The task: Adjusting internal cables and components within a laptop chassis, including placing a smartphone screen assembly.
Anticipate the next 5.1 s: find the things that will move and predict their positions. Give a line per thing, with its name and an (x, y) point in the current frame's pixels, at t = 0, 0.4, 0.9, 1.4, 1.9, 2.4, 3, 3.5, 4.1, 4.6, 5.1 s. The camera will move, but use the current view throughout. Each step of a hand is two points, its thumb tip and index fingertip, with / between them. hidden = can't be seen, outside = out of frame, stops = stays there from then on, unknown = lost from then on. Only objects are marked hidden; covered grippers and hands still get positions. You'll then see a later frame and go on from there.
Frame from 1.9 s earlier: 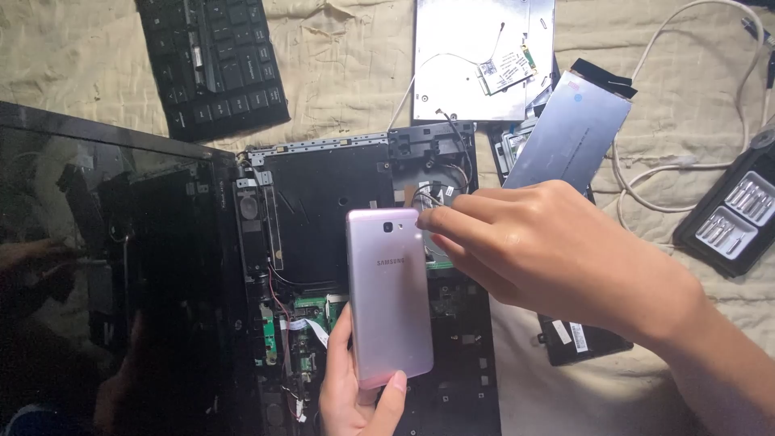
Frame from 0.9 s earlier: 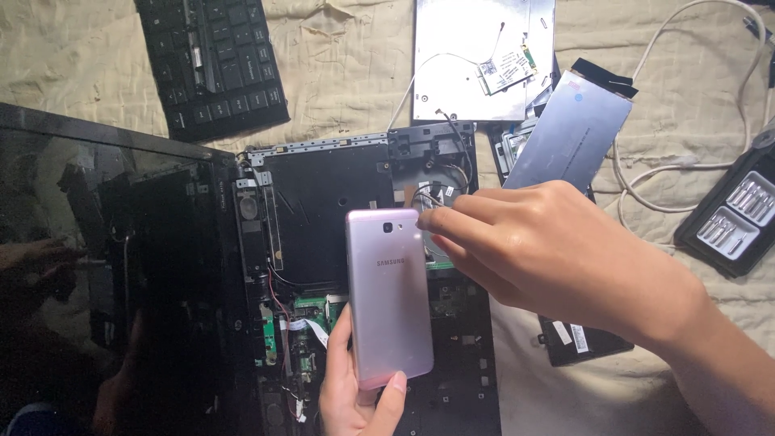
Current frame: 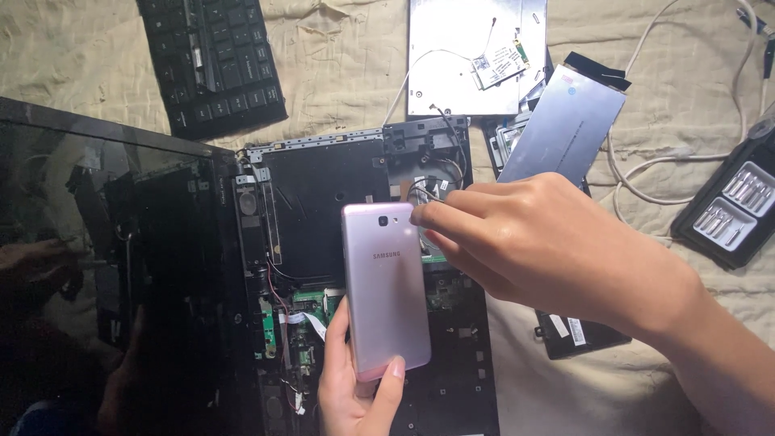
pink Samsung phone body: (386, 291) (389, 289) (386, 284) (443, 317) (393, 299) (363, 356) (388, 352) (443, 313) (458, 314) (439, 312) (416, 291)
white pen-shaped screwdriver: hidden hidden hidden hidden hidden (513, 164) (596, 96) (575, 108) (569, 116) (571, 111) (564, 121)
left hand: (393, 373)/(355, 297) (393, 371)/(358, 295) (388, 366)/(355, 288) (463, 388)/(420, 288) (402, 326)/(394, 268) (363, 319)/(408, 335) (343, 354)/(420, 311) (423, 360)/(417, 317) (421, 352)/(418, 334) (375, 319)/(403, 305) (359, 316)/(399, 302)
right hand: (441, 236)/(434, 215) (443, 237)/(436, 217) (452, 250)/(442, 225) (467, 283)/(458, 258) (477, 231)/(468, 217) (501, 181)/(475, 155) (569, 90)/(554, 73) (551, 105)/(536, 82) (547, 118)/(531, 91) (545, 111)/(529, 90) (541, 119)/(522, 96)

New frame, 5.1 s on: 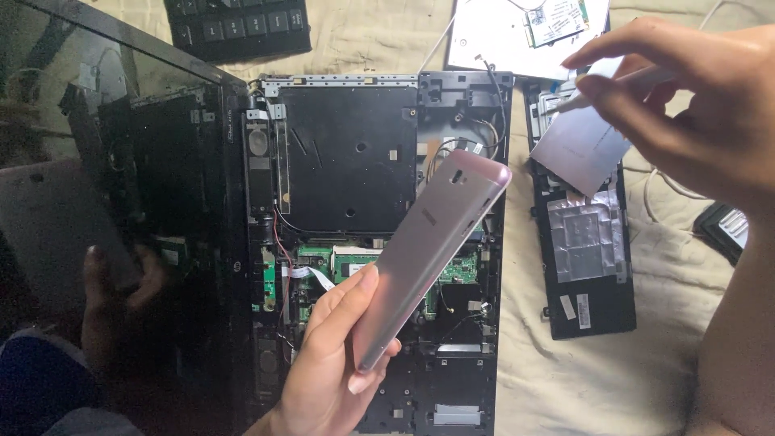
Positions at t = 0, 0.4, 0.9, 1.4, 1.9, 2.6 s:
pink Samsung phone body: (429, 258) (361, 267) (341, 264) (356, 308) (358, 283) (367, 227)
white pen-shaped screwdriver: (609, 92) (601, 128) (593, 167) (588, 192) (598, 184) (598, 184)
left hand: (367, 279)/(407, 268) (402, 353)/(399, 277) (407, 337)/(362, 262) (324, 324)/(413, 306) (341, 276)/(425, 273) (386, 291)/(463, 286)
right hand: (594, 84)/(578, 55) (538, 175)/(542, 170) (628, 101)/(619, 93) (566, 181)/(552, 141) (525, 270)/(521, 249) (517, 270)/(511, 250)

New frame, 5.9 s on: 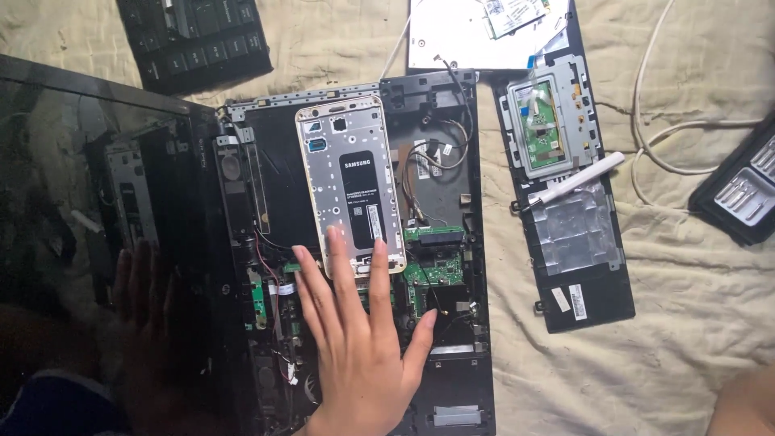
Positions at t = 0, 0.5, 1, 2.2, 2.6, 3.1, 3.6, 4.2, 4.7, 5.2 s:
phone screen panel with silver back: hidden hidden hidden (392, 296) (338, 194) (341, 191) (338, 174) (335, 178) (335, 180) (334, 185)
left hand: (435, 316)/(382, 245) (432, 316)/(354, 255) (444, 367)/(340, 277) (411, 395)/(466, 339) (406, 401)/(423, 349) (413, 316)/(352, 250) (415, 319)/(362, 246) (420, 322)/(366, 247) (419, 321)/(365, 247) (414, 320)/(360, 249)

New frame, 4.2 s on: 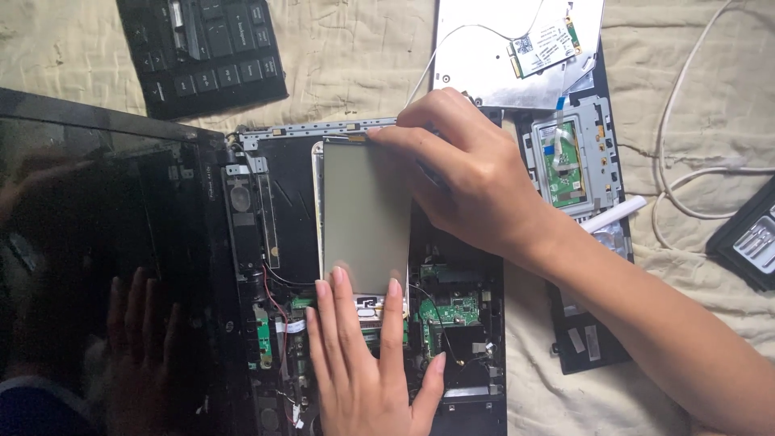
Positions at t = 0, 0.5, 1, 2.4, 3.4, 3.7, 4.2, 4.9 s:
right hand: (410, 159)/(375, 134) (401, 164)/(367, 147) (403, 164)/(376, 163) (376, 171)/(388, 171) (373, 178)/(388, 179) (373, 177)/(390, 178) stops

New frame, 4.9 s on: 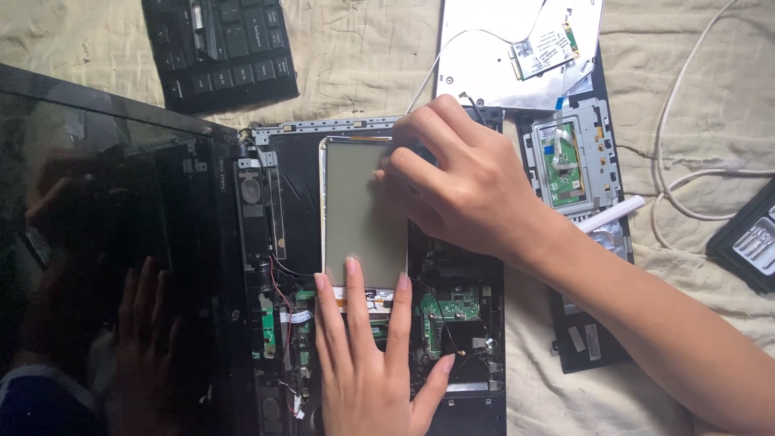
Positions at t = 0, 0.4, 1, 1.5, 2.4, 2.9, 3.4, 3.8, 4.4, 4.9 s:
left hand: (452, 361)/(405, 278) (452, 360)/(405, 278) (452, 361)/(405, 278) (452, 360)/(405, 279) (454, 361)/(406, 280) (452, 362)/(406, 280) (455, 365)/(405, 282) (453, 363)/(405, 282) (454, 364)/(406, 284) (452, 359)/(403, 294)
right hand: (381, 165)/(399, 169) (381, 165)/(400, 167) (385, 165)/(399, 165) (384, 166)/(398, 165) (387, 164)/(399, 163) (382, 161)/(394, 164) (380, 160)/(390, 162) (381, 161)/(390, 162) (381, 162)/(388, 159) (380, 177)/(362, 147)

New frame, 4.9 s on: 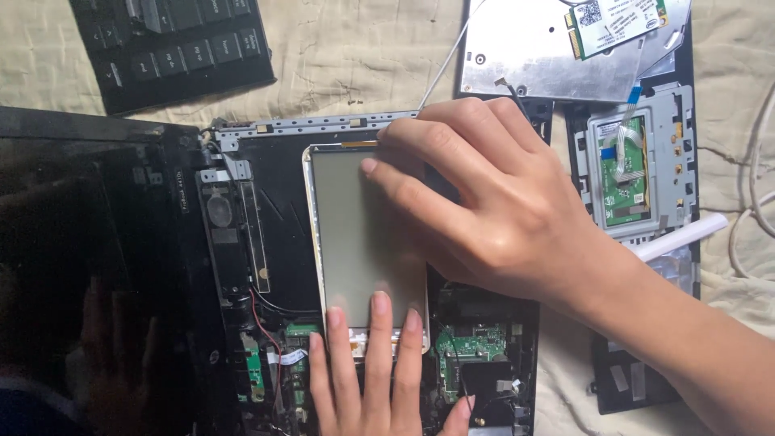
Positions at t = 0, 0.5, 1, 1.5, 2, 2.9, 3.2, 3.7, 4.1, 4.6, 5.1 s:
phone screen panel with silver back: (368, 236) (368, 237) (371, 238) (373, 238) (374, 237) (375, 237) (375, 238) (377, 238) (377, 238) (380, 239) (383, 245)
right hand: (395, 198)/(371, 162) (393, 191)/(375, 158) (394, 190)/(381, 163) (399, 193)/(385, 163) (402, 192)/(385, 162) (408, 193)/(388, 163) (406, 194)/(387, 161) (408, 196)/(389, 162) (407, 196)/(390, 163) (409, 199)/(392, 165) (416, 206)/(406, 178)

